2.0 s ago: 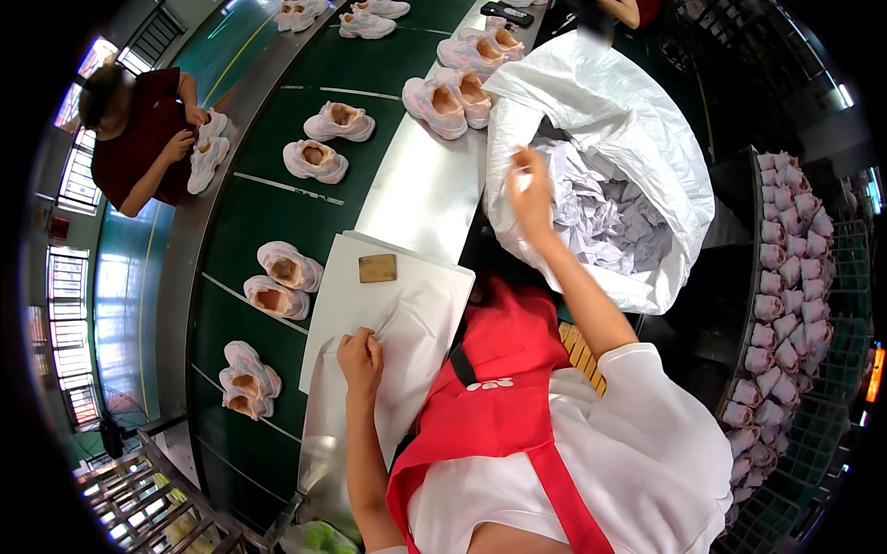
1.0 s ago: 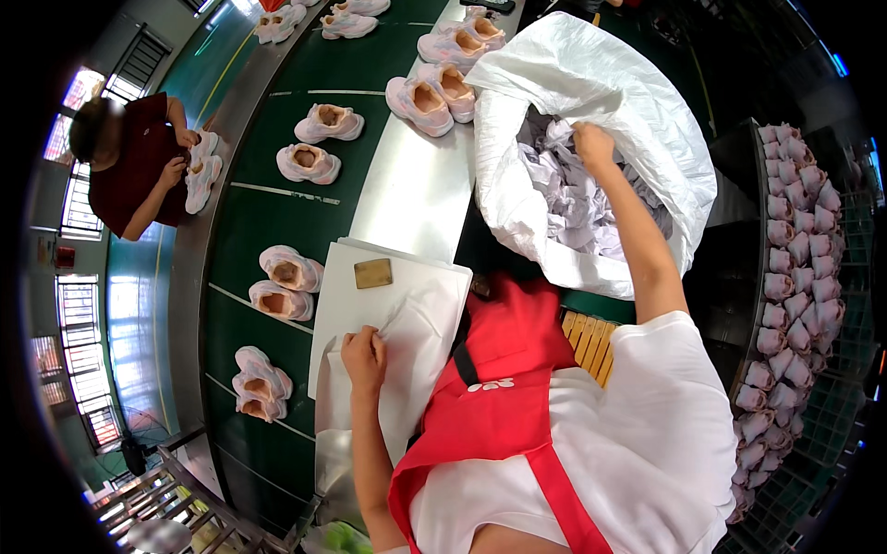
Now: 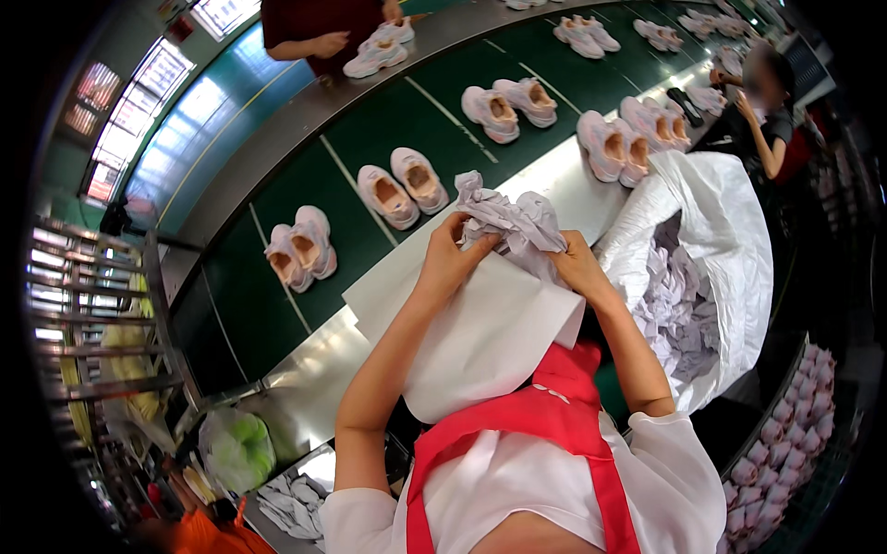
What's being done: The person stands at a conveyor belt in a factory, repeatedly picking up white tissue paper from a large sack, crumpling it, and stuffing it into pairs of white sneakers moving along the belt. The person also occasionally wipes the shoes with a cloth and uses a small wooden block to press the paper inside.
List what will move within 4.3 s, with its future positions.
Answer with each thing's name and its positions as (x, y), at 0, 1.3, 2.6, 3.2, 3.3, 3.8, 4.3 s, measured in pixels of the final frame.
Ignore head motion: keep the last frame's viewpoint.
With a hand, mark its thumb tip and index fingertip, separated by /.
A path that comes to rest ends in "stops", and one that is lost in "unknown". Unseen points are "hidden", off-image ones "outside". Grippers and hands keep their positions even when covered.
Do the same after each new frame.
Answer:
white paper sheet: (478, 332) (410, 353) (392, 321) (388, 323) (388, 326) (435, 273) (409, 243)
crumpled lilac-white tissue paper: (513, 222) (469, 240) hidden hidden hidden hidden (419, 284)
left hand: (495, 238)/(484, 214) (409, 326)/(399, 317) (396, 254)/(381, 267) (376, 288)/(345, 221) (373, 297)/(355, 220) (403, 271)/(349, 240) (366, 298)/(416, 295)
right hand: (540, 243)/(527, 242) (494, 216)/(497, 214) (412, 304)/(417, 209) (412, 347)/(415, 231) (412, 353)/(414, 233) (449, 238)/(457, 212) (446, 273)/(447, 260)

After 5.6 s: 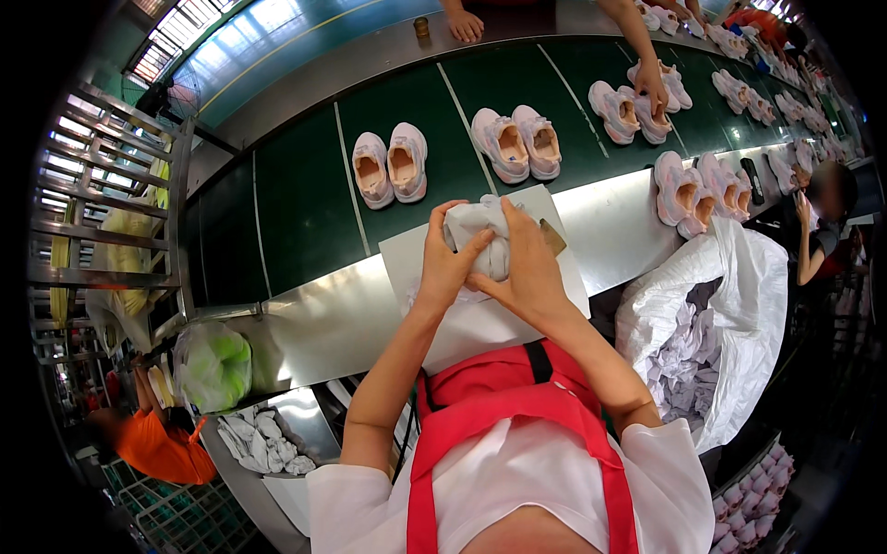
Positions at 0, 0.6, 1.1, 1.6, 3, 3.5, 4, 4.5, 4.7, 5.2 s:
small wooden block: (552, 238) (552, 238) (552, 238) (552, 238) (538, 239) (509, 261) (502, 272) (480, 354) (473, 383) (484, 299)
white paper sheet: (478, 235) (491, 209) (517, 145) (508, 141) hidden hidden hidden hidden hidden hidden
crumpled lilac-white tissue paper: (473, 258) (473, 258) (473, 258) (473, 258) (457, 240) (432, 232) (421, 242) (365, 219) (383, 198) (491, 257)
white paper sheet: (478, 321) (478, 321) (478, 321) (478, 321) (478, 321) (486, 290) (469, 290) (446, 306) (461, 309) (457, 324)
left hand: (489, 227)/(467, 208) (472, 145)/(479, 176) (509, 129)/(506, 118) (506, 132)/(507, 118) (471, 282)/(460, 246) (450, 250)/(432, 221) (410, 236)/(393, 214) (383, 214)/(369, 193) (403, 176)/(405, 163) (486, 245)/(470, 233)
right hand: (475, 273)/(508, 203) (489, 234)/(504, 204) (519, 155)/(531, 146) (508, 153)/(516, 151) (538, 253)/(550, 230) (514, 274)/(518, 262) (505, 285)/(507, 270) (491, 353)/(484, 344) (484, 374)/(475, 365) (485, 311)/(485, 294)

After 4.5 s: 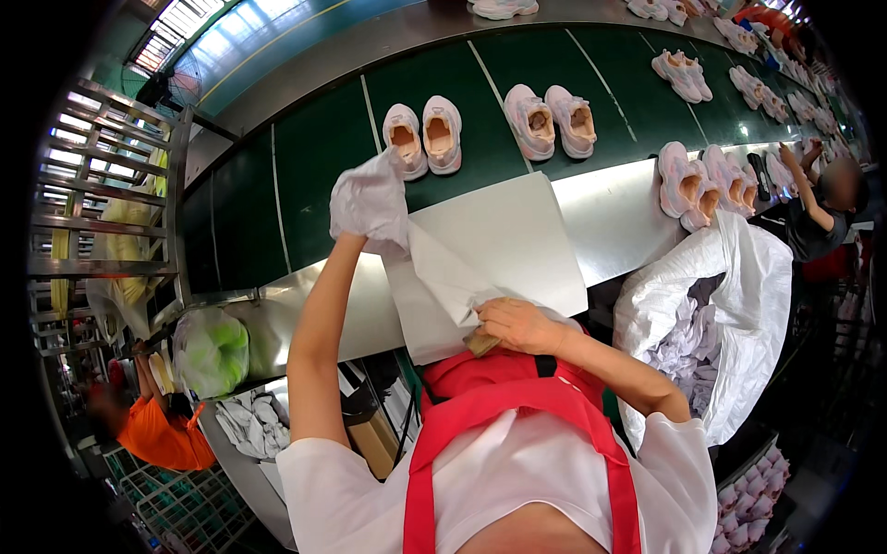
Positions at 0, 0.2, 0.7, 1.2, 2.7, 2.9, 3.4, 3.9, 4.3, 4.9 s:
small wooden block: (482, 341) (474, 369) (489, 285) (530, 221) (547, 226) stops
crumpled lilac-white tissue paper: (371, 201) (392, 179) (496, 243) hidden hidden (479, 240) (516, 239) (539, 245) (495, 334) hidden
white paper sheet: (450, 291) (465, 295) (461, 309) (468, 286) (483, 290) (474, 295) (489, 324) (483, 298) (463, 310) (456, 256)
left hand: (389, 196)/(376, 175) (411, 159)/(413, 146) (492, 231)/(476, 218) (493, 239)/(498, 220) (503, 248)/(497, 246) (480, 247)/(468, 244) (510, 261)/(469, 190) (441, 260)/(480, 250) (490, 252)/(493, 270) (464, 216)/(457, 213)
right hand: (494, 339)/(487, 331) (486, 361)/(477, 351) (489, 297)/(490, 280) (532, 231)/(539, 224) (542, 238)/(550, 228) (544, 232)/(567, 193) (489, 275)/(495, 242) (501, 335)/(500, 335) (471, 338)/(472, 315) (455, 286)/(485, 219)

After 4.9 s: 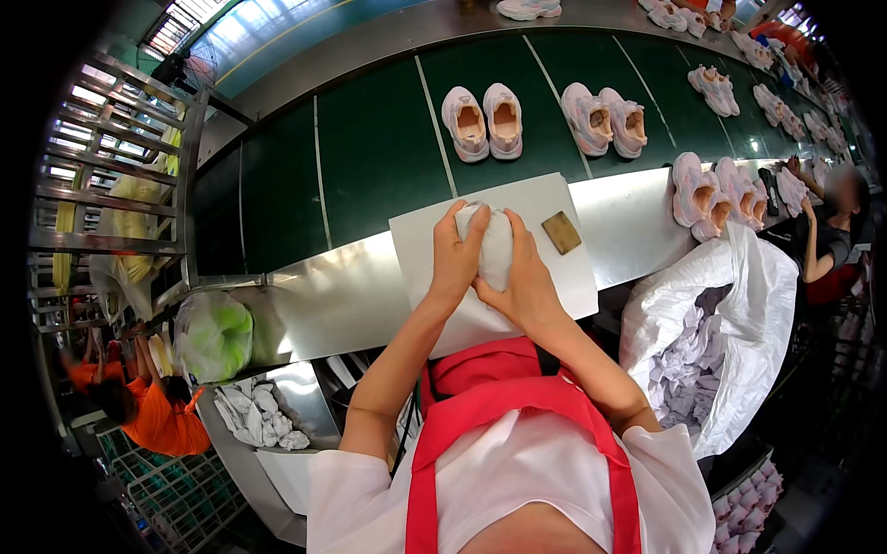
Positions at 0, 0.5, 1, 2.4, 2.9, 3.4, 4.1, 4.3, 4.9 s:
small wooden block: (561, 233) (561, 233) (561, 233) (550, 231) (547, 222) (546, 230) stops
white paper sheet: (488, 247) (497, 200) (517, 129) hidden hidden hidden hidden hidden hidden
white paper sheet: (478, 312) (478, 312) (478, 312) (478, 312) (523, 287) (539, 304) (594, 336) (599, 342) (617, 349)
crumpled lilac-white tissue paper: hidden hidden hidden hidden hidden (708, 350) (724, 361) (736, 361) (610, 289)
pair of white sneakers: (482, 123) (482, 123) (490, 117) (519, 120) stops
left hand: (489, 210)/(480, 207) (478, 137)/(485, 165) (511, 110)/(514, 102) (517, 255)/(521, 248) (503, 244)/(505, 242) (506, 257)/(502, 260) (545, 284)/(550, 279) (545, 294)/(554, 290) (541, 261)/(562, 253)
right hand: (476, 280)/(509, 214) (499, 226)/(517, 199) (517, 141)/(532, 131) (546, 241)/(554, 224) (534, 232)/(542, 221) (692, 337)/(700, 342) (727, 365)/(725, 365) (742, 364)/(743, 363) (616, 322)/(630, 306)

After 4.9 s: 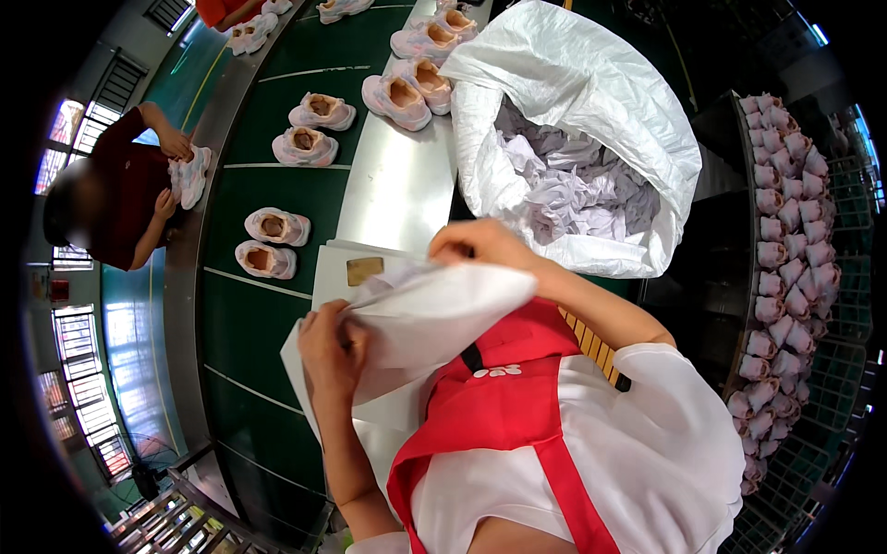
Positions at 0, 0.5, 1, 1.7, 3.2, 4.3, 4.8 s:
white paper sheet: (423, 325) (411, 372) (307, 435) (276, 474) (239, 402) hidden hidden
crumpled lilac-white tissue paper: (395, 277) (415, 325) hidden hidden hidden hidden hidden
crumpled lilac-white tissue paper: (575, 180) (570, 161) (338, 324) hidden hidden hidden hidden
pair of white sneakers: (272, 244) (272, 244) (272, 244) (272, 244) (272, 244) (287, 218) (289, 220)
left hand: (347, 328)/(345, 309) (367, 363)/(371, 341) (328, 361)/(323, 345) (346, 372)/(284, 359) (280, 318)/(293, 314) (264, 232)/(265, 230) (268, 240)/(262, 238)
right hand: (450, 266)/(443, 243) (586, 164)/(574, 151) (364, 315)/(341, 288) (346, 386)/(327, 348) (328, 367)/(308, 330) (288, 246)/(289, 238) (274, 238)/(267, 233)

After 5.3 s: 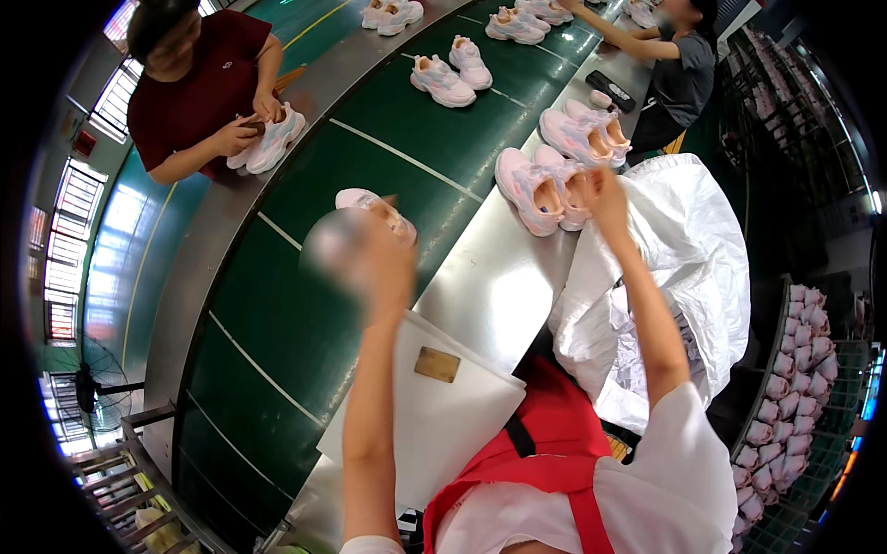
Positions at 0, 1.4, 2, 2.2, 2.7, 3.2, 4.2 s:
small wooden block: (437, 364) (437, 364) (437, 364) (426, 359) (424, 349) (409, 376) (416, 349)
pair of white sneakers: (367, 233) (238, 487) stops
pair of white sneakers: (546, 188) (303, 287) (253, 407) stops
white paper sheet: (430, 415) (430, 415) (430, 415) (430, 415) (430, 415) (420, 430) (407, 427)
crumpled lilac-white tissue paper: hidden hidden hidden hidden hidden (630, 330) (630, 311)
left hand: (412, 232)/(398, 211) (251, 487)/(240, 486) (266, 434)/(247, 430) (345, 432)/(325, 422) (415, 388)/(413, 386) (394, 397)/(398, 391) (381, 413)/(383, 406)
right hand: (582, 182)/(587, 174) (320, 304)/(328, 290) (292, 410)/(280, 394) (414, 361)/(409, 339) (424, 360)/(427, 338) (412, 379)/(412, 370) (663, 303)/(662, 296)

